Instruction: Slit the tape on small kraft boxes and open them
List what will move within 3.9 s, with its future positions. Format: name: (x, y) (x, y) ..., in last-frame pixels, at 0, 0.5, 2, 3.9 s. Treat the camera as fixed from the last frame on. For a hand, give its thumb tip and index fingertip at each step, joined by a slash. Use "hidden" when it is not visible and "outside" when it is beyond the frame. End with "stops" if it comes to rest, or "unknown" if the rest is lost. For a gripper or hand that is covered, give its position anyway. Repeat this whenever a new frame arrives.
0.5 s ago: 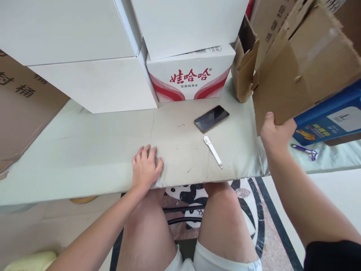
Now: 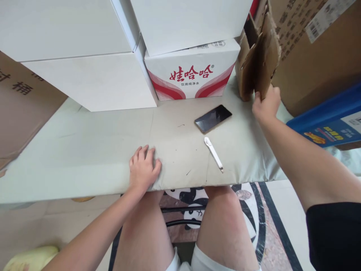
flattened brown cardboard box: (267, 51) (251, 60) (249, 80) (249, 80)
left hand: (156, 159)/(153, 150) (155, 159)/(152, 150) (130, 142)/(135, 138) (82, 147)/(86, 147)
right hand: (257, 97)/(259, 85) (248, 99)/(253, 91) (226, 125)/(227, 116) (34, 72)/(57, 65)

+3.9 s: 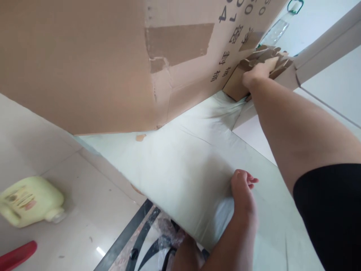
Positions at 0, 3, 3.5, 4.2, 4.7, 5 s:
small taped kraft box: (251, 75) (346, 231) outside outside outside outside
left hand: (244, 174)/(249, 179) (339, 212)/(324, 204) outside outside outside outside
right hand: (239, 64)/(248, 69) outside outside unknown

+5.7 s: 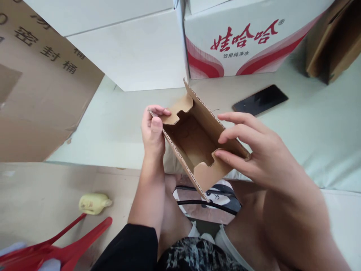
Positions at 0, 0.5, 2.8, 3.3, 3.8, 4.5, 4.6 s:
small taped kraft box: (197, 143) (194, 143) (207, 122) (207, 124) (209, 125) (214, 127) (214, 127)
white utility knife: (240, 128) (240, 128) (240, 128) (240, 128) (265, 125) hidden hidden
left hand: (153, 117)/(163, 114) (175, 118)/(163, 102) (164, 113)/(172, 106) (173, 117)/(173, 102) (174, 118)/(173, 104) (178, 121)/(177, 107) (177, 121)/(177, 107)
right hand: (220, 149)/(219, 147) (217, 171)/(198, 130) (236, 119)/(228, 128) (253, 130)/(266, 124) (255, 125)/(257, 127) outside/(349, 109) (344, 102)/(324, 121)

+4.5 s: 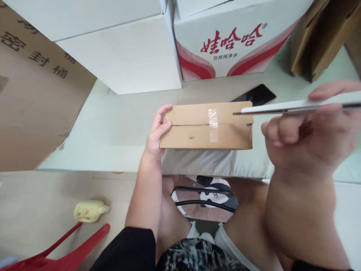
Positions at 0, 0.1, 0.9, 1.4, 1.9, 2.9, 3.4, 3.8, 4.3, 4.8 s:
white utility knife: hidden hidden hidden hidden hidden (303, 115) (308, 115) (290, 103) hidden hidden
left hand: (171, 122)/(170, 108) (171, 122)/(170, 108) (171, 121)/(171, 108) (170, 122)/(171, 108) (170, 122)/(171, 108) (176, 124)/(175, 109) (174, 124)/(174, 109) (174, 123)/(174, 108) (175, 123)/(174, 108) (165, 115)/(163, 112)
right hand: (330, 98)/(319, 105) (311, 98)/(301, 117) (252, 113)/(241, 117) (247, 114)/(240, 118) (240, 114)/(237, 120) (266, 113)/(256, 117) (301, 110)/(297, 113) (268, 114)/(276, 107) (255, 114)/(254, 108) (259, 108)/(253, 111)

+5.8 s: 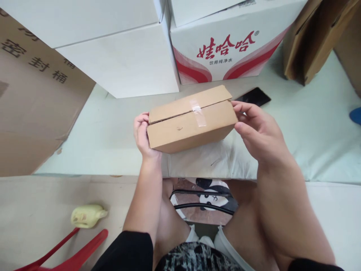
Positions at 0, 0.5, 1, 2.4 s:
small taped kraft box: (192, 120) (191, 122) (192, 124) (194, 138)
left hand: (142, 121)/(148, 124) (148, 120)/(150, 121) (152, 117)/(157, 117) (146, 129)/(165, 138)
right hand: (231, 124)/(232, 115) (226, 125)/(228, 113) (241, 115)/(223, 112) (233, 124)/(213, 141)

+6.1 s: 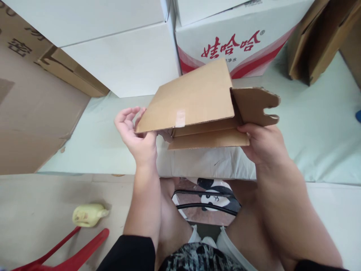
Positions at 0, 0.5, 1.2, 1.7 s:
small taped kraft box: (197, 109) (201, 94) (193, 120) (209, 149)
left hand: (154, 122)/(130, 111) (143, 123)/(147, 116) (146, 126)/(161, 123) (163, 136)/(174, 134)
right hand: (234, 128)/(243, 118) (242, 122)/(252, 108) (289, 118)/(283, 93) (259, 114)/(252, 125)

